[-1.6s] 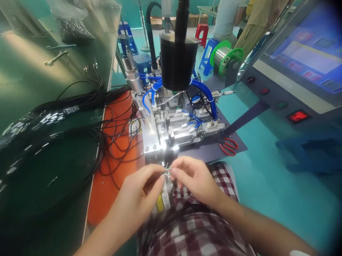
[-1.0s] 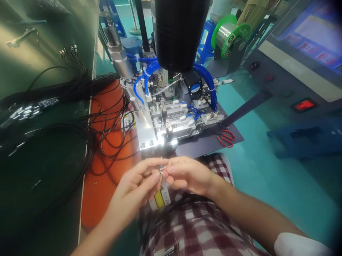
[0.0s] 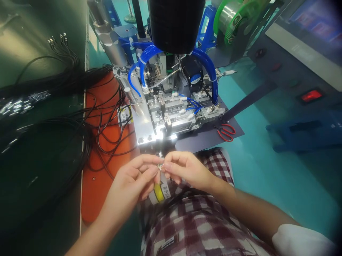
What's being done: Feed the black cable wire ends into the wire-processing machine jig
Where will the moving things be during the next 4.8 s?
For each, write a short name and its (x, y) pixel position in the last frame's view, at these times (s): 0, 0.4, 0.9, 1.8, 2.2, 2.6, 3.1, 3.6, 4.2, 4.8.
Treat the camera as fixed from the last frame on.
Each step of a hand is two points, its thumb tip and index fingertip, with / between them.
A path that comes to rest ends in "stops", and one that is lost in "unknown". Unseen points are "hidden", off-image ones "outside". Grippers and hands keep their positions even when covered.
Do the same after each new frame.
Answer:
black cable with metal connector and wire ends: (160, 167) (158, 164) (159, 162) (158, 164) (160, 167) (161, 169) (163, 170) (164, 175) (162, 172) (158, 164)
left hand: (159, 165)/(159, 165) (157, 162)/(155, 166) (159, 164)/(157, 163) (157, 164)/(155, 169) (161, 170)/(158, 174) (162, 173)/(160, 175) (163, 175)/(161, 176) (163, 178)/(162, 178) (163, 173)/(160, 177) (159, 162)/(154, 170)
right hand: (160, 165)/(166, 174) (164, 163)/(163, 169) (161, 163)/(163, 166) (159, 164)/(164, 169) (161, 165)/(166, 167) (159, 179)/(166, 171) (164, 173)/(168, 174) (167, 176)/(167, 177) (162, 168)/(167, 170) (159, 161)/(163, 165)

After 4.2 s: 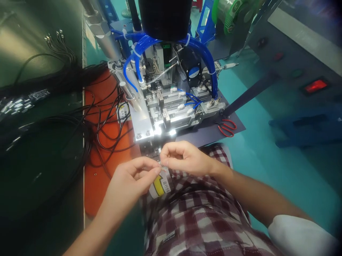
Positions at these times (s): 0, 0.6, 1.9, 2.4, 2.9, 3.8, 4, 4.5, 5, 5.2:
black cable with metal connector and wire ends: (161, 166) (157, 159) (155, 158) (154, 158) (157, 156) (157, 155) (157, 155) (158, 157) (160, 159) (160, 160)
left hand: (162, 167)/(159, 172) (158, 157)/(153, 165) (156, 157)/(152, 165) (154, 157)/(151, 164) (155, 155)/(152, 161) (156, 155)/(153, 160) (156, 155)/(153, 162) (160, 157)/(155, 166) (162, 161)/(158, 166) (163, 161)/(158, 166)
right hand: (161, 163)/(165, 165) (158, 156)/(162, 160) (158, 156)/(162, 161) (155, 157)/(159, 160) (159, 157)/(162, 160) (159, 154)/(164, 158) (160, 152)/(163, 156) (162, 156)/(163, 160) (162, 159)/(166, 163) (162, 159)/(167, 164)

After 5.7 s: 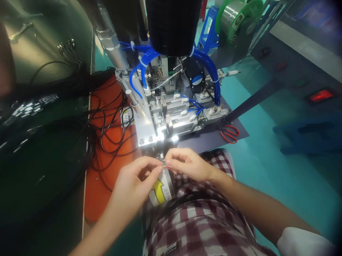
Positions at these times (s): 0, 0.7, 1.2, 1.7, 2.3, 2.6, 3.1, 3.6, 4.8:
black cable with metal connector and wire ends: (164, 165) (161, 155) stops
left hand: (164, 168)/(162, 173) (150, 164)/(159, 159) stops
right hand: (164, 163)/(172, 170) (163, 153)/(169, 160) (162, 152)/(168, 160) (162, 151)/(168, 159) (164, 152)/(168, 160) (163, 152)/(168, 159) (164, 152)/(168, 160) (164, 151)/(168, 159) (167, 157)/(168, 162)

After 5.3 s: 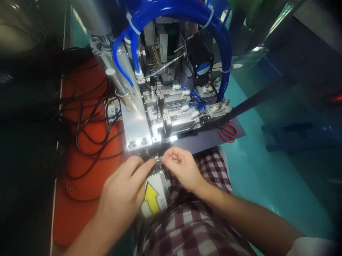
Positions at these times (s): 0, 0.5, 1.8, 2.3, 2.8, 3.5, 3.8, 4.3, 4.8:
right hand: (161, 159)/(166, 163) (163, 159)/(165, 161) (161, 155)/(161, 159) (160, 155)/(163, 162) (160, 154)/(164, 164) (162, 155)/(165, 162) (166, 148)/(163, 161) (168, 150)/(164, 161) (162, 160)/(164, 163)

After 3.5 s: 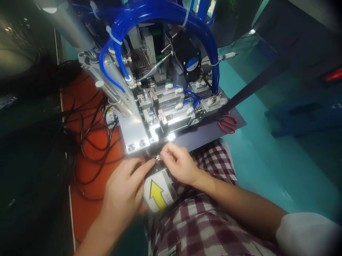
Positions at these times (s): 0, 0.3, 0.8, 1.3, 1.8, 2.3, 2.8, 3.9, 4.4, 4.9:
black cable with metal connector and wire ends: (157, 159) (158, 159) (158, 158) (158, 158) (157, 159) (155, 159) (139, 168) (121, 152) (88, 191) (125, 207)
left hand: (142, 170)/(153, 162) (142, 171)/(152, 162) (141, 171)/(151, 163) (141, 171)/(152, 162) (142, 171)/(151, 163) (142, 169)/(150, 163) (122, 181)/(133, 172) (115, 177)/(123, 155) (82, 218)/(95, 191) (105, 232)/(125, 201)
right hand: (162, 153)/(165, 160) (165, 147)/(165, 159) (167, 148)/(165, 159) (163, 158)/(165, 161) (162, 153)/(165, 161) (160, 154)/(165, 161) (158, 156)/(166, 162) unknown

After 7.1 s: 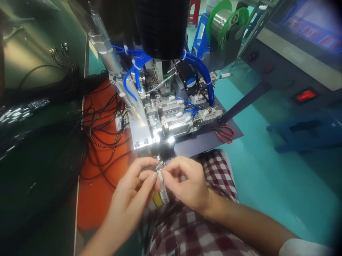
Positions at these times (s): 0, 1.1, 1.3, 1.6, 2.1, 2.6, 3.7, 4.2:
black cable with metal connector and wire ends: (158, 169) (157, 170) (157, 170) (158, 171) (160, 172) (161, 175) (156, 165) (155, 168)
left hand: (156, 173)/(155, 166) (157, 172)/(153, 176) (157, 172)/(152, 178) (159, 173)/(155, 179) (160, 176)/(156, 179) (161, 177)/(155, 179) (156, 164)/(152, 172) (154, 165)/(151, 172)
right hand: (164, 170)/(167, 178) (159, 175)/(163, 179) (156, 177)/(160, 176) (159, 174)/(164, 176) (158, 170)/(166, 171) (159, 172)/(164, 175) (153, 167)/(161, 167) (155, 168)/(159, 170)

